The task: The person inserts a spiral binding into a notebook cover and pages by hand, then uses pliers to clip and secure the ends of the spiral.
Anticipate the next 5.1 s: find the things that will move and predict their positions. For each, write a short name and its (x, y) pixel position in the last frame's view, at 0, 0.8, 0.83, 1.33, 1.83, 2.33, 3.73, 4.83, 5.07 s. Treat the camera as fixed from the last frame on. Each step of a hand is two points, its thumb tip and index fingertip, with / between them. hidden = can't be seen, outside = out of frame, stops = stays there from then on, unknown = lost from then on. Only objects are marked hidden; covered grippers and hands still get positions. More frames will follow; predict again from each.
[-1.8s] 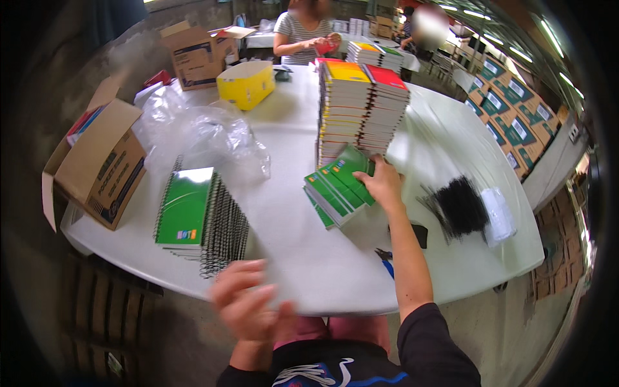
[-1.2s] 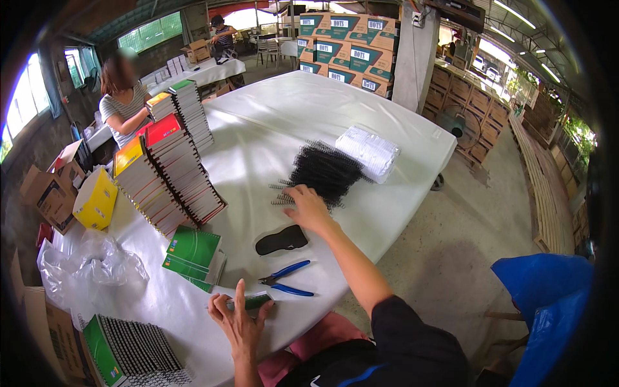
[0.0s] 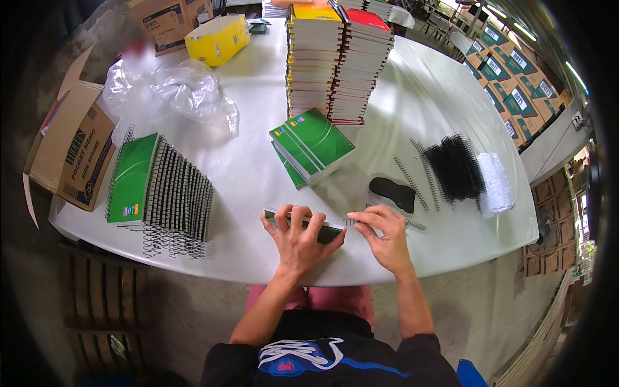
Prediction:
green pocket notebook: (305, 226) (303, 228) (304, 227) (313, 232) (311, 233) (312, 235) (308, 231) (321, 231) (323, 229)
black spiral coil: (366, 224) (356, 239) (360, 241) (362, 245) (363, 252) (362, 256) (352, 253) (343, 236) (343, 230)
black rubber pad: (393, 193) (393, 193) (393, 193) (392, 185) (345, 226) (356, 241) (335, 226) (320, 213) (374, 168)
left hand: (340, 232)/(321, 224) (333, 240)/(312, 223) (333, 240)/(312, 223) (332, 240)/(304, 225) (325, 242)/(302, 226) (327, 243)/(303, 228) (328, 244)/(307, 223) (326, 237)/(289, 207) (323, 234)/(301, 205)
right hand: (356, 227)/(351, 219) (351, 246)/(344, 226) (361, 235)/(356, 216) (404, 200)/(400, 181) (349, 236)/(340, 226) (352, 232)/(343, 223) (341, 227)/(333, 220) (328, 210)/(319, 203) (387, 178)/(381, 165)

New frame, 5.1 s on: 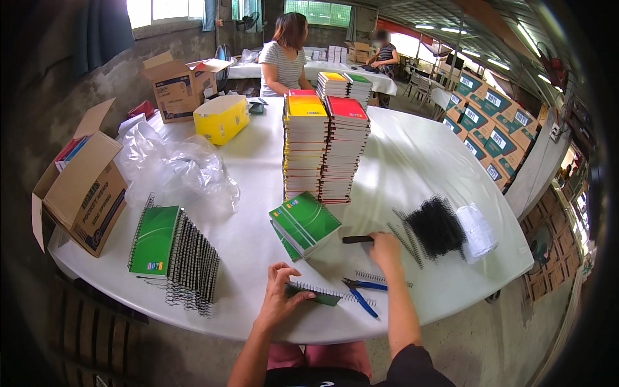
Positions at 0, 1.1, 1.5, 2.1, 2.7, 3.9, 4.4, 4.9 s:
black spiral coil: (333, 294) (317, 286) (317, 286) (316, 283) (321, 283) (320, 293) (328, 307) (324, 307)
black rubber pad: (358, 239) (361, 246) (361, 246) (361, 246) (361, 246) (361, 246) (346, 267) (300, 288)
left hand: (315, 299)/(294, 275) (314, 297)/(296, 278) (312, 297)/(294, 279) (314, 297)/(299, 280) (314, 296)/(295, 278) (309, 301)/(283, 284) stops
right hand: (370, 247)/(364, 235) (314, 289)/(313, 278) (306, 289)/(307, 280) (310, 289)/(310, 278) (306, 296)/(308, 274) (327, 275)/(325, 263) (338, 275)/(334, 264) (310, 289)/(303, 282)

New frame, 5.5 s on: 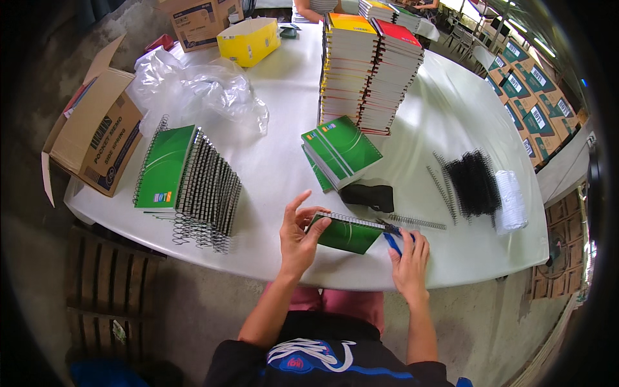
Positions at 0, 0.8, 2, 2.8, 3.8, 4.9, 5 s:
green pocket notebook: (345, 234) (338, 227) (184, 161) (169, 170) (162, 165) stops
green pocket notebook: (349, 144) (349, 144) (349, 144) (349, 144) (352, 145) (314, 238) (327, 236)
black spiral coil: (356, 221) (350, 221) (150, 140) (185, 183) (181, 175) stops
blue-handled pliers: (397, 238) (363, 255) hidden hidden (388, 252) stops
left hand: (328, 220)/(308, 194) (336, 233)/(297, 215) (134, 228)/(92, 211) (153, 204)/(137, 181) (349, 219)/(351, 183) (338, 252)/(343, 224) (350, 256)/(345, 222)
right hand: (390, 251)/(407, 228) (357, 271)/(360, 240) (218, 108)/(229, 62) (180, 124)/(180, 111) (354, 142)/(369, 135) (336, 256)/(337, 241) (357, 249)/(358, 226)

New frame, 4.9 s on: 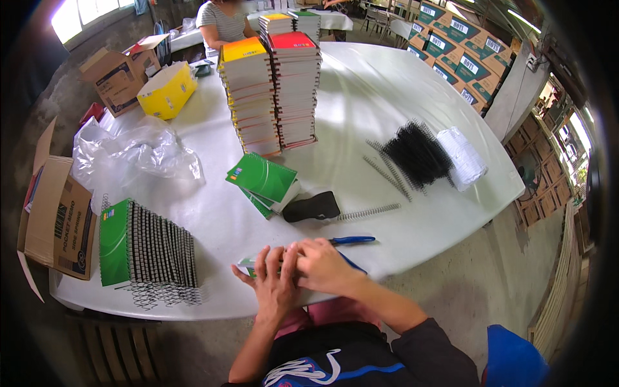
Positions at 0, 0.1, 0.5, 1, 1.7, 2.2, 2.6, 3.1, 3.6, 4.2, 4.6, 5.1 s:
green pocket notebook: (266, 265) (277, 260) (278, 261) (277, 258) (278, 260) (282, 265) (282, 268) (280, 268) (283, 265) (287, 263) (291, 254) (288, 234)
black spiral coil: (368, 212) (368, 212) (351, 225) (330, 255) (328, 255) (335, 262) (341, 264) (328, 273) (311, 263) (303, 264) (299, 242) (293, 233)
black rubber pad: (311, 207) (311, 207) (311, 207) (311, 207) (311, 207) (327, 219) (322, 251) (294, 274) (276, 248) (267, 255) (346, 188) (343, 204)
blue-handled pliers: (346, 249) (346, 249) (346, 249) (346, 249) (346, 249) (346, 249) (346, 249) (346, 249) (346, 249) (346, 249) (346, 249) (345, 262)
left hand: (299, 269)/(291, 243) (311, 268)/(293, 240) (314, 254)/(288, 255) (313, 255)/(288, 250) (317, 257)/(283, 253) (310, 267)/(280, 255) (308, 270)/(280, 262) (296, 267)/(264, 257) (296, 266)/(249, 250) (301, 266)/(254, 246) (275, 248)/(268, 244) (293, 248)/(278, 248)
right hand: (297, 273)/(293, 259) (314, 260)/(306, 239) (345, 232)/(339, 222) (323, 254)/(314, 249) (325, 242)/(315, 237) (332, 235)/(317, 221) (322, 243)/(310, 242) (303, 245)/(292, 240) (291, 244)/(278, 241) (284, 245)/(269, 244) (361, 204)/(362, 178) (341, 269)/(338, 244)

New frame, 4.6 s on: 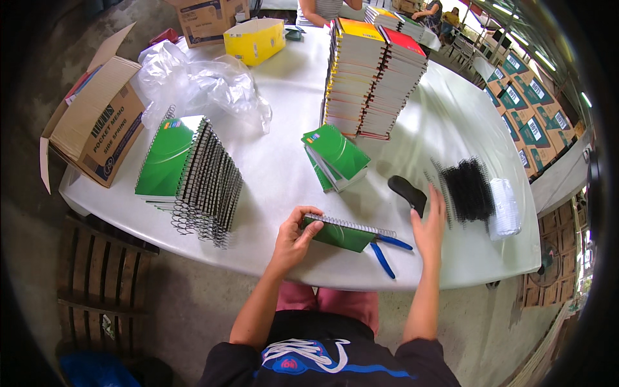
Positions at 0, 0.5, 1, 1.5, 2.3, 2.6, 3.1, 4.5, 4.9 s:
green pocket notebook: (339, 234) (349, 214) (347, 209) (332, 226) (165, 156) stops
green pocket notebook: (338, 151) (338, 151) (338, 151) (338, 151) (338, 151) (333, 150) (339, 227) (330, 233) (332, 232)
black spiral coil: (352, 225) (356, 214) (360, 211) (341, 208) (149, 143) stops
black rubber pad: (408, 193) (401, 206) stops
blue-handled pliers: (384, 249) (392, 258) (363, 268) (398, 247) (409, 247) stops
left hand: (324, 223)/(317, 217) (346, 229)/(332, 223) (345, 231)/(338, 226) (287, 225)/(284, 205) (140, 182)/(144, 171) (109, 243)/(102, 227) (367, 246)/(363, 212) (362, 243)/(341, 226) (364, 244)/(341, 225)
right hand: (412, 214)/(422, 191) (382, 265)/(388, 240) (366, 267)/(354, 251) (381, 246)/(392, 218) (185, 118)/(189, 116) (325, 135)/(336, 124) (349, 240)/(355, 217) (373, 239)/(369, 229) (372, 248)/(365, 233)

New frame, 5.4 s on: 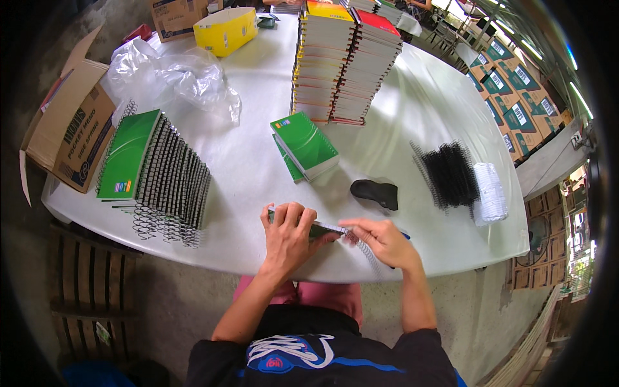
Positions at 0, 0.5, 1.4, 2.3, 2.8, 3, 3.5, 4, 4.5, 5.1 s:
green pocket notebook: (306, 225) (311, 234) (304, 231) (320, 234) (313, 216) (309, 222) (312, 214) (282, 210) (56, 238) (82, 182)
black spiral coil: (361, 245) (364, 246) (350, 252) (327, 229) (326, 209) (322, 212) (321, 211) (295, 203) (141, 153) (153, 174)
black rubber pad: (375, 193) (385, 222) (333, 245) (377, 181) (370, 217) (370, 217) (370, 217) (370, 217) (370, 217) hidden
blue-handled pliers: (393, 236) (393, 236) (393, 236) (393, 236) (371, 248) (339, 246) (335, 256) (327, 255) (279, 273) (279, 273)
left hand: (333, 236)/(311, 219) (331, 242)/(304, 225) (328, 246)/(299, 220) (311, 225)/(282, 208) (316, 219)/(282, 189) (314, 221)/(278, 191) (317, 226)/(276, 200) (287, 216)/(234, 206) (128, 238)/(77, 237) (96, 203)/(96, 176)
right hand: (355, 233)/(349, 219) (366, 220)/(364, 210) (341, 225)/(333, 217) (384, 196)/(387, 177) (363, 257)/(371, 230) (330, 260)/(333, 231) (330, 265)/(330, 237) (323, 266)/(322, 241) (216, 151)/(234, 81) (106, 134)/(86, 142)

